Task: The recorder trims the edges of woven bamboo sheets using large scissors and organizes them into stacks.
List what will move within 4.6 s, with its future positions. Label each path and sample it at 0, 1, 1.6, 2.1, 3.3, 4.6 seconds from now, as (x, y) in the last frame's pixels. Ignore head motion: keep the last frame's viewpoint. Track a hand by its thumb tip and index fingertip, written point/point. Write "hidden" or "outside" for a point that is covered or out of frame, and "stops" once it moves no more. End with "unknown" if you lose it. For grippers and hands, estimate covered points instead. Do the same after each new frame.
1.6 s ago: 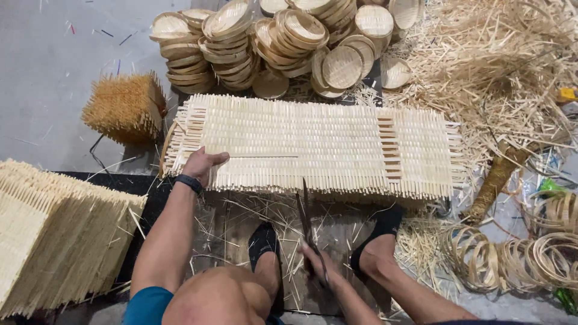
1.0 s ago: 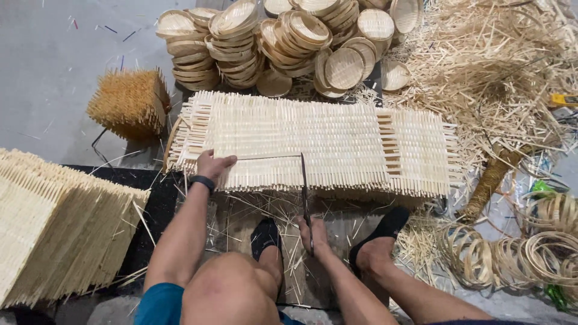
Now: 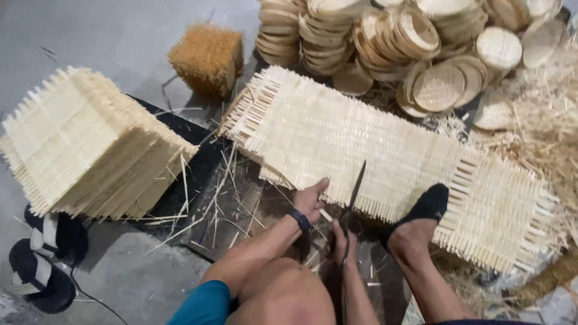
large black scissors: (349, 213) (348, 198) (347, 193) (359, 180) (374, 163) (340, 254)
thin bamboo measuring stick: (284, 185) (292, 187) (291, 195) (292, 199) (293, 205) (322, 146)
square woven bamboo sheet: (303, 137) (309, 136) (312, 143) (312, 147) (312, 154) (312, 139)
square woven bamboo sheet: (406, 172) (406, 172) (406, 172) (406, 172) (406, 172) (464, 180)
left hand: (325, 181)/(326, 181) (322, 183)/(319, 186) (321, 190)/(320, 191) (322, 191)/(322, 192) (322, 196)/(323, 198) (335, 169)/(336, 174)
right hand: (335, 223)/(331, 240) (333, 213)/(333, 219) (332, 215)/(335, 217) (349, 189)/(346, 209) (357, 170)/(347, 184) (490, 221)/(496, 211)

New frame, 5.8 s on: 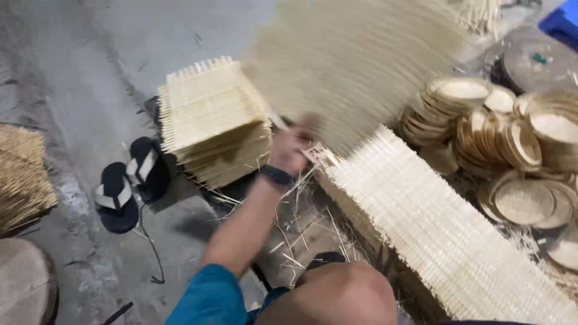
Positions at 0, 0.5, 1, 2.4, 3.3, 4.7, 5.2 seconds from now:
thin bamboo measuring stick: (280, 124) (202, 139) (281, 162) (439, 315) (457, 322) (429, 306) (406, 211)
square woven bamboo sheet: (348, 68) (200, 104) stops
square woven bamboo sheet: (361, 72) (206, 108) hidden hidden hidden hidden hidden
long woven bamboo sheet: (438, 230) (438, 230) (438, 230) (446, 217) (448, 239) (446, 229) (453, 229)
left hand: (305, 125)/(306, 117) (212, 119)/(216, 136) (295, 176)/(307, 164) (374, 144)/(370, 136) (334, 174)/(327, 161) (377, 176)/(363, 157) (370, 180)/(370, 192)

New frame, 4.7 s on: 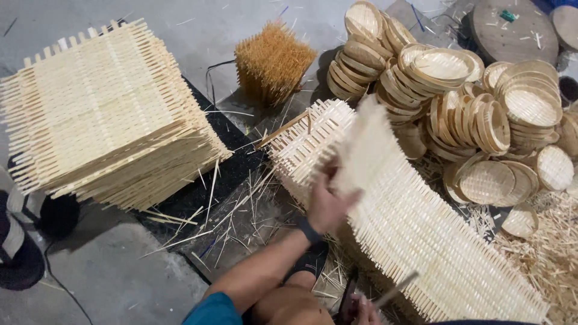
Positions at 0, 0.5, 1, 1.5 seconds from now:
thin bamboo measuring stick: (394, 292) (386, 219) (372, 233) (426, 294)
long woven bamboo sheet: (420, 230) (422, 225) (415, 219) (408, 227)
left hand: (361, 191)/(342, 165) (349, 188)/(348, 201) (326, 179)/(309, 178) (332, 174)/(324, 178)
right hand: (364, 297)/(354, 298) (397, 258)/(397, 245) (379, 268)/(376, 262) (395, 291)/(377, 295)

